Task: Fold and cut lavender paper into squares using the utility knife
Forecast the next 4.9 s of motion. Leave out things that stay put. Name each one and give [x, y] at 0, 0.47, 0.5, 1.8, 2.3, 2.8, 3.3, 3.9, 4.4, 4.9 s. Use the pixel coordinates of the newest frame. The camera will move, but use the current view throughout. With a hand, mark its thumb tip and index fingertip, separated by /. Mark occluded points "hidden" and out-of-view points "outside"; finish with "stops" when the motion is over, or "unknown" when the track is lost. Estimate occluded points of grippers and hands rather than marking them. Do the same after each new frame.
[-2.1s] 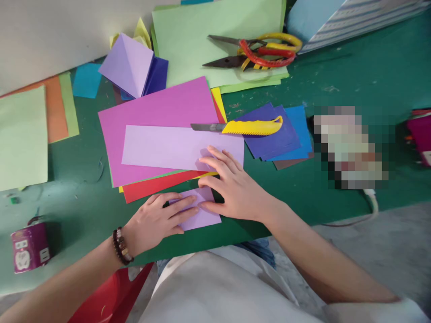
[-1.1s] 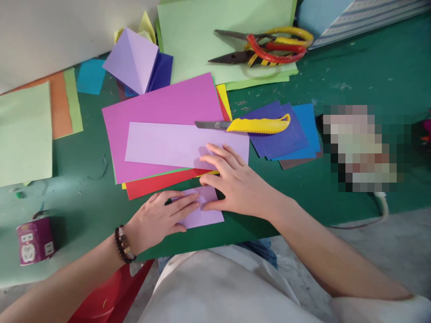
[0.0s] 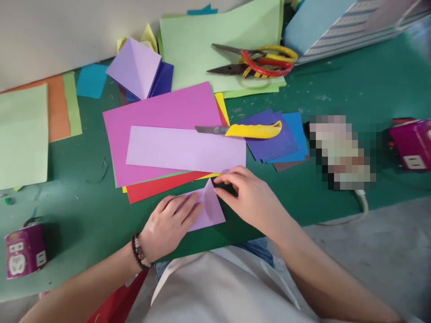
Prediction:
left hand: [188, 217]/[201, 207] [188, 218]/[203, 207] [188, 218]/[204, 207] [198, 224]/[206, 207] [198, 223]/[206, 207] [199, 227]/[206, 208] [199, 228]/[205, 210] [199, 228]/[207, 208] [199, 228]/[207, 208] [197, 223]/[206, 210]
right hand: [218, 189]/[216, 185] [209, 188]/[209, 177] [210, 188]/[208, 175] [210, 185]/[209, 182] [212, 185]/[207, 178] [214, 184]/[206, 179] [212, 211]/[217, 211] [226, 224]/[230, 226] [224, 217]/[221, 219] [223, 224]/[220, 228]

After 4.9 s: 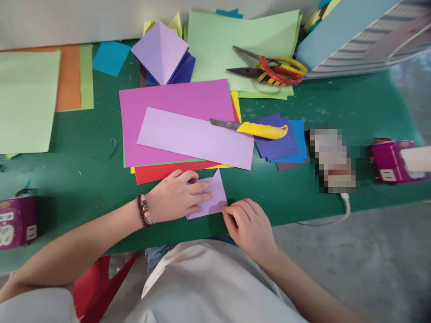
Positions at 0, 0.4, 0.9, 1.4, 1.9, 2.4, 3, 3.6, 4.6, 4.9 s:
left hand: [202, 208]/[212, 197] [203, 208]/[210, 199] [200, 204]/[210, 199] [200, 204]/[210, 199] [200, 203]/[209, 201] [200, 206]/[212, 200] [198, 210]/[211, 198] [195, 203]/[210, 198] [197, 217]/[212, 196] [197, 217]/[211, 196]
right hand: [227, 211]/[224, 215] [216, 214]/[215, 222] [200, 219]/[200, 227] [219, 213]/[219, 218] [195, 221]/[196, 229] [219, 212]/[219, 216] [231, 212]/[229, 214] [210, 216]/[209, 222] [230, 210]/[229, 211] [228, 210]/[229, 215]

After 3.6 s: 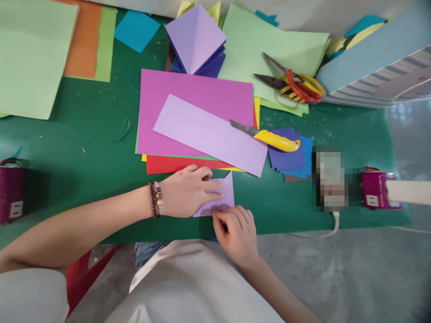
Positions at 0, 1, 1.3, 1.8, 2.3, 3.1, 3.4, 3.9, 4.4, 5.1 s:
folded lavender paper: [215, 196] [216, 195] [216, 195] [216, 196] [217, 195] [261, 208] [257, 228] [234, 202] [237, 210] [234, 181]
left hand: [205, 199]/[220, 197] [204, 214]/[222, 195] [204, 214]/[221, 195] [208, 203]/[223, 197] [204, 197]/[220, 197] [250, 223]/[246, 169] [241, 199]/[234, 191] [227, 186]/[214, 203] [224, 203]/[225, 187] [236, 205]/[227, 200]
right hand: [217, 215]/[216, 221] [237, 212]/[236, 213] [235, 212]/[235, 217] [226, 212]/[227, 218] [194, 217]/[195, 225] [267, 226]/[268, 231] [274, 233]/[270, 237] [249, 224]/[246, 226] [258, 230]/[251, 228] [253, 194]/[259, 182]

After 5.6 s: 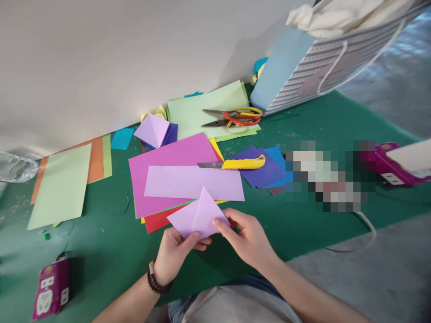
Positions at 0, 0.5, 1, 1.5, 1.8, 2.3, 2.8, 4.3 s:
folded lavender paper: [200, 218] [197, 244] [198, 250] [199, 248] [203, 249] [207, 255] [194, 247] [166, 194]
yellow utility knife: [234, 164] [234, 164] [234, 164] [234, 164] [234, 164] [238, 163] [256, 232] [212, 198]
left hand: [202, 233]/[207, 232] [189, 227]/[184, 240] [181, 219]/[180, 231] [170, 219]/[177, 208] [200, 259]/[207, 230] [226, 279]/[207, 232] [206, 250]/[178, 211] [183, 194]/[177, 184]
right hand: [215, 220]/[219, 229] [207, 228]/[216, 237] [208, 226]/[214, 238] [208, 222]/[214, 236] [231, 193]/[223, 183] [248, 169]/[241, 157] [263, 237]/[251, 223] [210, 198]/[196, 184]

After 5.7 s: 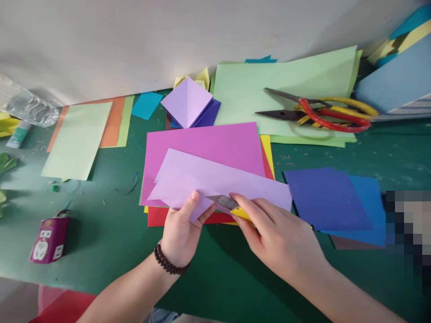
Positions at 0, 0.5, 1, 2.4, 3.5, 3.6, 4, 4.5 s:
folded lavender paper: [182, 194] [181, 194] [178, 194] [191, 196] [188, 197] [188, 197] [193, 201] [193, 200]
yellow utility knife: [242, 214] [242, 214] [241, 217] [257, 213] stops
left hand: [197, 190]/[195, 183] [197, 190]/[196, 192] [195, 191]/[192, 185] [193, 192]/[184, 175] [192, 191]/[185, 178] [192, 191]/[185, 178] [199, 196]/[191, 180] [198, 195]/[189, 181]
right hand: [241, 214]/[233, 197] [241, 215]/[233, 198] [240, 217]/[232, 199] [248, 210]/[242, 197] [248, 206]/[242, 194] stops

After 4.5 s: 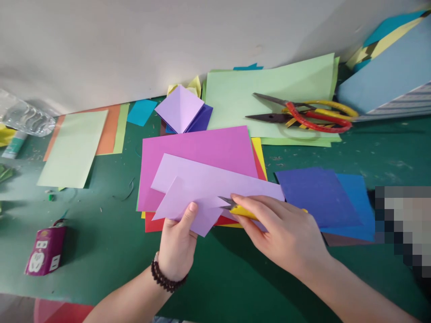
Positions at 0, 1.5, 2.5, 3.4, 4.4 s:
folded lavender paper: [189, 205] [203, 230] [203, 232] [199, 234] [204, 230]
left hand: [193, 200]/[184, 185] [199, 227]/[203, 213] [205, 224]/[204, 217] [200, 225]/[199, 219] [205, 226]/[205, 220]
right hand: [243, 208]/[235, 197] [247, 215]/[234, 204] [243, 214]/[239, 202] [247, 212]/[240, 204] [243, 216]/[233, 206]

